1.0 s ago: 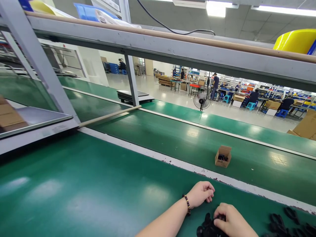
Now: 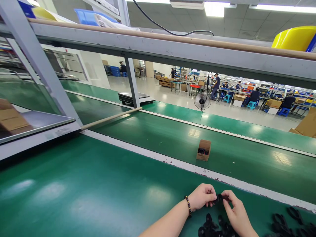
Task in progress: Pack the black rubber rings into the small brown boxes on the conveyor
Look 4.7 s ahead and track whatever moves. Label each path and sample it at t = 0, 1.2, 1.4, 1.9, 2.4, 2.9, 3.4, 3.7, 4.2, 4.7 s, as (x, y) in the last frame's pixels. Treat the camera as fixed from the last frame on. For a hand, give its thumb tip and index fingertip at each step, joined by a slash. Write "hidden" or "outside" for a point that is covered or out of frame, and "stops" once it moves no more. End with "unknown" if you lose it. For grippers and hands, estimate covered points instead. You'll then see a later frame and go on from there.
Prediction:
small black rubber ring: (220, 199) (216, 197) (217, 197) (216, 198) (216, 198) (214, 193) stops
large black rubber ring: hidden (275, 220) (263, 210) (238, 198) (227, 192) stops
left hand: (219, 197)/(214, 199) (218, 198)/(213, 197) (219, 198)/(213, 197) (219, 198)/(213, 197) (219, 198)/(213, 198) (213, 194)/(210, 195) stops
right hand: (224, 199)/(221, 200) (283, 222)/(276, 219) (266, 210)/(257, 202) (241, 200)/(241, 205) (229, 197)/(228, 200) (231, 197)/(227, 194) stops

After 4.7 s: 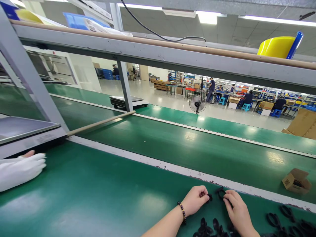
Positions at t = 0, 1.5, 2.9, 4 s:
left hand: (208, 198)/(205, 200) (209, 196)/(205, 197) (211, 195)/(210, 194) (216, 206)/(216, 205)

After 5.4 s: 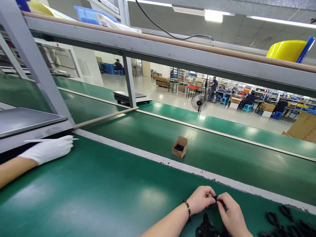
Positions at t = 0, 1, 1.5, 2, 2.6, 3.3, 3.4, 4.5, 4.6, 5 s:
large black rubber ring: hidden hidden (244, 202) (237, 201) (227, 193) (227, 193) (227, 193) (244, 184) (249, 182) (256, 171)
left hand: (215, 202)/(216, 200) (212, 199)/(213, 200) (212, 199)/(212, 201) (212, 200)/(212, 201) (212, 199)/(212, 201) (212, 199)/(212, 200) (212, 199)/(212, 200) (211, 197)/(211, 198) stops

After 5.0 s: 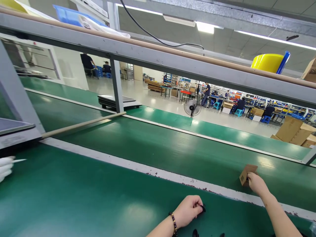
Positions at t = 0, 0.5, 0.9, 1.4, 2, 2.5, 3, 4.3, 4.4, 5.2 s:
small black rubber ring: (202, 209) (203, 207) (202, 198) hidden hidden hidden hidden hidden hidden hidden
large black rubber ring: (248, 177) (238, 173) hidden hidden hidden hidden hidden hidden hidden hidden
small black rubber ring: hidden hidden hidden hidden hidden (211, 217) (209, 211) (204, 212) (204, 213) (200, 209)
large black rubber ring: hidden hidden hidden hidden hidden hidden hidden (219, 192) (219, 192) (214, 197)
left hand: (203, 210)/(201, 210) (203, 208)/(201, 209) (203, 198)/(199, 201) (205, 206)/(204, 206) (205, 207)/(204, 209) (210, 222)/(208, 219) (209, 217)/(205, 213) (208, 214)/(203, 211) (208, 214)/(203, 211) (197, 210)/(199, 211)
right hand: (250, 178)/(246, 178) (239, 179)/(233, 174) (202, 204)/(198, 200) (230, 166)/(228, 163) outside (213, 216)/(212, 221) (215, 217)/(207, 217) (224, 200)/(219, 198) (223, 199)/(219, 198) (216, 202)/(213, 203)

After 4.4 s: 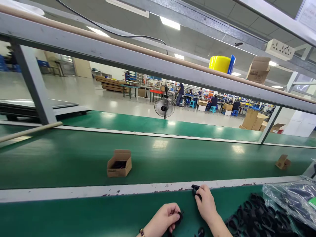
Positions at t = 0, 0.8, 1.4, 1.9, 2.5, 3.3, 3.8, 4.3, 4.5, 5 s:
small black rubber ring: (179, 217) (176, 215) (176, 216) (176, 216) (176, 215) (176, 214) (176, 210) (176, 211) (176, 210) (178, 207)
large black rubber ring: (196, 190) (191, 196) (191, 200) (190, 199) (190, 201) (190, 198) (237, 165) (228, 165) hidden hidden
left hand: (184, 216)/(178, 216) (173, 218)/(175, 217) (173, 217)/(176, 217) (173, 217)/(176, 218) (174, 217)/(176, 218) (174, 214)/(175, 215) (177, 210)/(175, 213) (176, 210)/(174, 213) (176, 211)/(175, 213) (178, 206)/(176, 208)
right hand: (199, 196)/(195, 197) (193, 201)/(190, 203) (193, 205)/(191, 208) (192, 203)/(189, 208) (191, 204)/(189, 208) (196, 203)/(190, 207) (239, 168)/(237, 169) (231, 168)/(227, 168) (228, 168)/(223, 167) (177, 211)/(175, 205)

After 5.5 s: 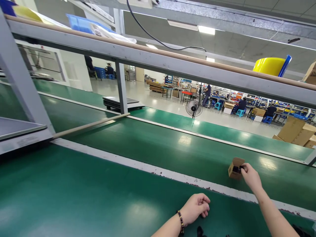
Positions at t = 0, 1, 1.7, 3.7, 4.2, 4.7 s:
small black rubber ring: hidden outside (219, 224) (209, 211) (208, 210) (207, 209)
large black rubber ring: hidden hidden hidden hidden (265, 221) (256, 176)
left hand: (210, 207)/(209, 204) (211, 208)/(210, 206) (211, 216)/(214, 214) (212, 211)/(207, 211) (210, 209)/(207, 209) (209, 208)/(207, 209)
right hand: (241, 170)/(240, 167) outside (225, 223)/(219, 218) (251, 236)/outside (274, 219)/(269, 222) (260, 178)/(254, 176)

